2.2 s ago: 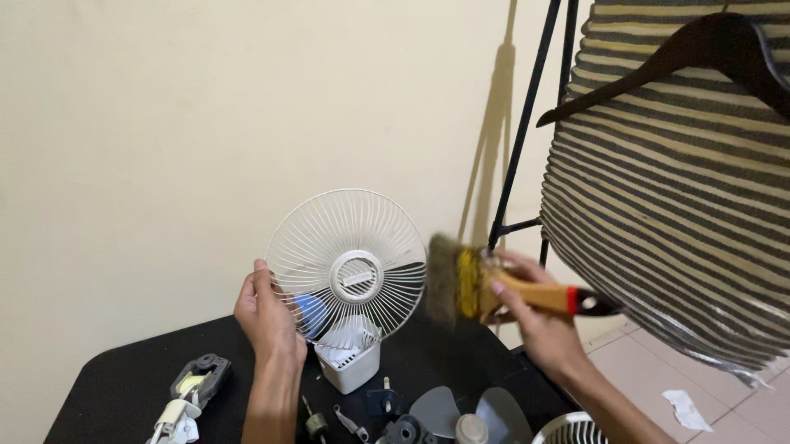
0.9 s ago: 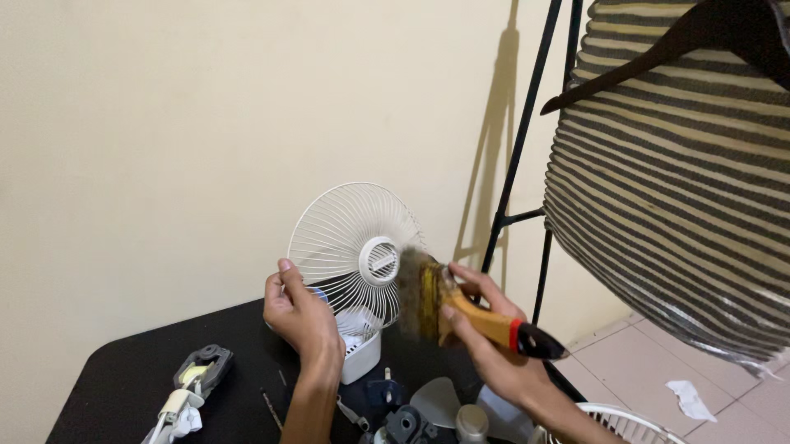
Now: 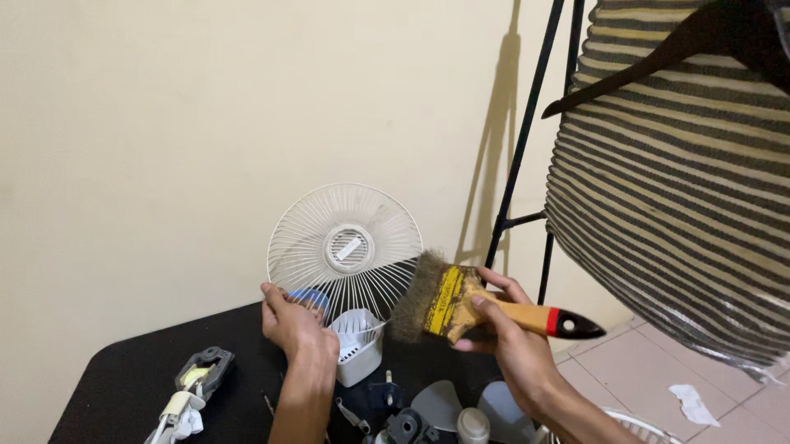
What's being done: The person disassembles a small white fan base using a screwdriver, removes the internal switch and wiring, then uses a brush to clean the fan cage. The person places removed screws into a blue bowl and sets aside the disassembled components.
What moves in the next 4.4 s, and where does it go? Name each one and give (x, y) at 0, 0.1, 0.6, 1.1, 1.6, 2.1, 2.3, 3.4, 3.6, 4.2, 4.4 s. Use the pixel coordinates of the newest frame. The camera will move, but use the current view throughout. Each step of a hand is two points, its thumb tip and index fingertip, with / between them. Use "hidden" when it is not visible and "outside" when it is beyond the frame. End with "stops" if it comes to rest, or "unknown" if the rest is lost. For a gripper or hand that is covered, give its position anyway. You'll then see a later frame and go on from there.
small white wire fan cage: (346, 255) (343, 252) (348, 255) (357, 260) (359, 256) (358, 253) (360, 252) (370, 244) (374, 248) (364, 233) (352, 236)
wide paintbrush with wooden handle: (481, 310) (486, 305) (469, 320) (464, 299) (421, 359) (493, 326) (466, 337) (442, 283) (450, 322) (422, 299) (423, 327)
left hand: (261, 283)/(286, 292) (265, 289)/(287, 285) (270, 288)/(291, 285) (285, 281)/(309, 280) (282, 280)/(300, 280) (280, 285)/(302, 286) (286, 284)/(303, 281) (308, 264)/(332, 263) (308, 260)/(333, 262) (344, 263)/(360, 252) (331, 262)/(345, 252)
right hand: (479, 293)/(478, 274) (481, 288)/(480, 269) (451, 302)/(463, 268) (444, 288)/(458, 252) (409, 374)/(397, 329) (470, 325)/(474, 288) (448, 346)/(449, 310) (417, 283)/(411, 244) (428, 321)/(419, 283) (400, 308)/(395, 261) (408, 335)/(394, 293)

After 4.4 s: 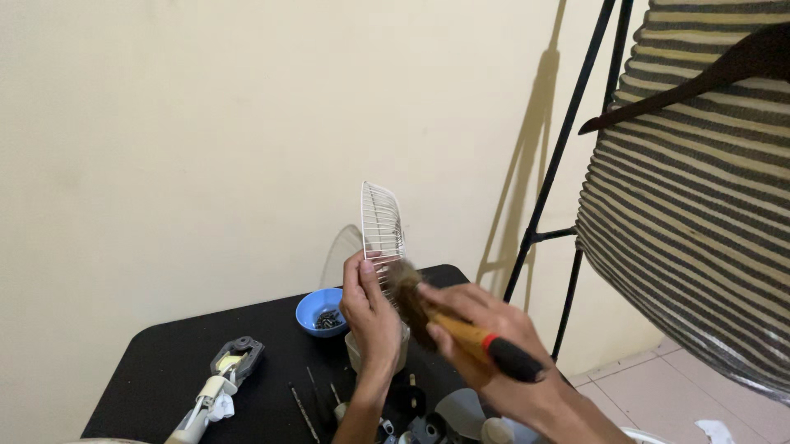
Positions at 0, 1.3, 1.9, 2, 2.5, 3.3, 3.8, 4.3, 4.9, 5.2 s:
small white wire fan cage: (384, 237) (407, 244) (398, 240) (397, 245) (466, 280) (482, 290) (451, 263) (430, 267) (427, 284) (421, 291)
wide paintbrush with wooden handle: (452, 327) (420, 348) (514, 336) (539, 324) (564, 306) (579, 305) (551, 300) (565, 299) (565, 309) (562, 313)
left hand: (364, 260)/(376, 252) (365, 248)/(380, 241) (333, 252)/(342, 244) (330, 254)/(339, 246) (386, 277)/(395, 271) (444, 286)/(409, 274) (441, 273)/(407, 257) (421, 254)/(390, 256) (414, 275)/(384, 291) (419, 292)/(365, 306)
right hand: (437, 333)/(425, 292) (440, 369)/(384, 317) (496, 342)/(482, 313) (520, 328)/(513, 301) (545, 286)/(540, 286) (565, 287)/(548, 296) (539, 278)/(531, 283) (555, 275)/(547, 282) (554, 283)/(544, 293) (550, 287)/(543, 299)

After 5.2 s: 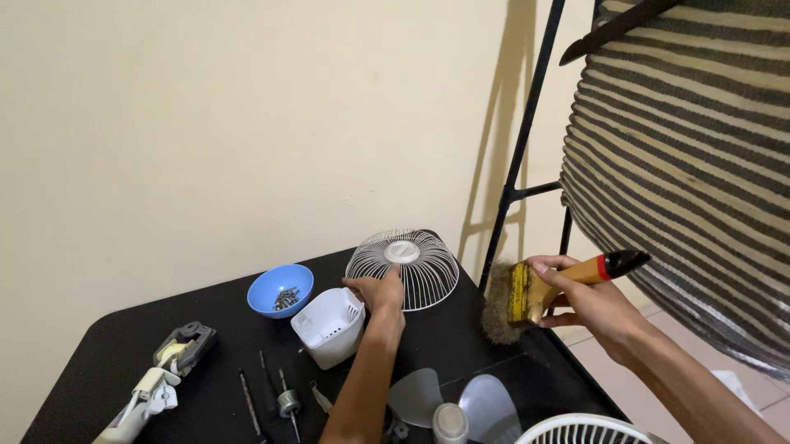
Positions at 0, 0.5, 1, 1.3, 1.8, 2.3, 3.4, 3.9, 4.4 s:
wide paintbrush with wooden handle: (551, 286) (547, 293) (550, 298) (537, 304) (503, 318) (489, 309) (421, 379) (436, 339) (422, 368)
white plastic vented motor cover: (330, 328) (330, 328) (330, 328) (330, 328) (325, 335) (312, 338) (292, 395) (307, 385) (318, 391)
left hand: (398, 266)/(342, 284) (402, 274)/(346, 277) (449, 294)/(412, 274) (403, 304)/(384, 279) (353, 350)/(299, 305) (338, 352)/(318, 292) (344, 391)/(354, 307) (341, 372)/(344, 299) (354, 373)/(356, 313)
right hand: (537, 258)/(531, 271) (534, 266)/(526, 276) (534, 271)/(529, 281) (520, 276)/(514, 286) (484, 293)/(473, 294) (470, 283)/(460, 278) (467, 409)/(387, 362) (448, 368)/(407, 321) (441, 421)/(390, 354)

